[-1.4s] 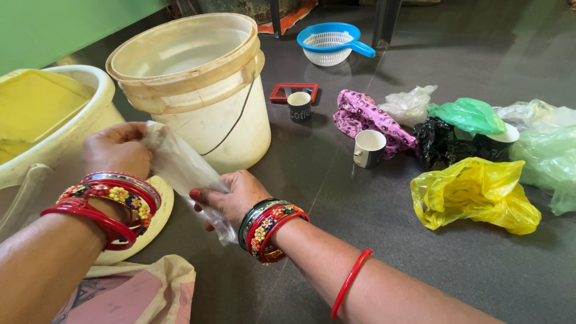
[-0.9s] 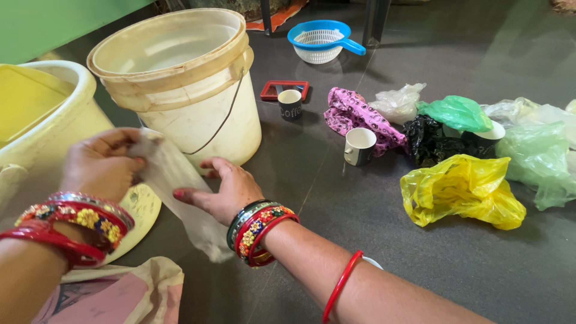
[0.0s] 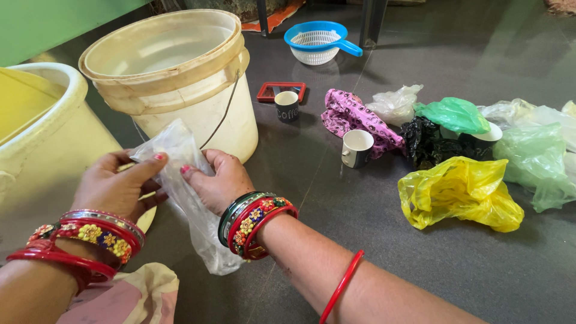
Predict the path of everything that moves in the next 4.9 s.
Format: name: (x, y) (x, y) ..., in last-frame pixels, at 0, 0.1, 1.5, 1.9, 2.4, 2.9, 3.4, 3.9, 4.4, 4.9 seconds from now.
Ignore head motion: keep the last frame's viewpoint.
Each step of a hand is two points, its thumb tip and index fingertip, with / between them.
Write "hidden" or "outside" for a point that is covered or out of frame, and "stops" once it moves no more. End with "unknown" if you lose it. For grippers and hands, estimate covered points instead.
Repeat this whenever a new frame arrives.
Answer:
translucent white plastic bag: (187, 191) (189, 193) (186, 188) (182, 188) (179, 189) (172, 186) (180, 173) (178, 176) (177, 172) (183, 161)
left hand: (161, 158)/(149, 154) (170, 160)/(162, 155) (154, 151)/(167, 154) (173, 168)/(170, 152) (162, 170)/(165, 159) (156, 175)/(165, 167) (153, 153)/(164, 154) (164, 173)/(164, 163) (152, 172)/(158, 165) (152, 147)/(167, 148)
right hand: (181, 169)/(187, 162) (185, 170)/(187, 165) (188, 164)/(189, 157) (186, 168)/(188, 158) (190, 167)/(184, 171) (182, 150)/(173, 165) (192, 168)/(191, 156) (199, 176)/(183, 156) (185, 148)/(183, 162) (192, 162)/(198, 152)

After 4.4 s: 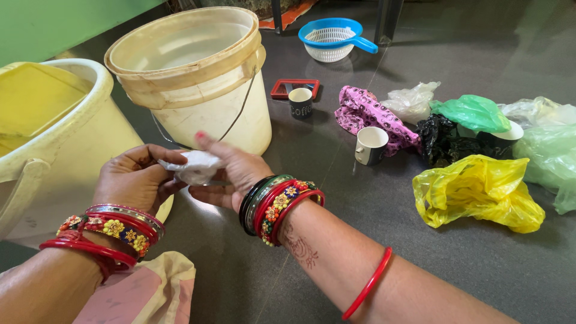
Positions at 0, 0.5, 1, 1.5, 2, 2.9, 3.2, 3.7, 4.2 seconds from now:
translucent white plastic bag: (195, 167) (200, 155) (193, 161) (183, 165) (183, 162) (186, 145) (182, 144) (188, 122) (145, 76)
left hand: (171, 166)/(177, 159) (172, 141)/(186, 142) (182, 152)/(183, 146) (162, 124)/(181, 146) (167, 112)/(172, 141) (187, 125)/(193, 146) (182, 124)/(189, 139) (181, 123)/(160, 106) (131, 86)/(134, 76)
right hand: (203, 142)/(200, 156) (209, 157)/(215, 147) (195, 149)/(206, 153) (182, 146)/(197, 160) (180, 129)/(192, 165) (199, 116)/(208, 148) (194, 123)/(198, 160) (202, 106)/(197, 136) (179, 73)/(175, 51)

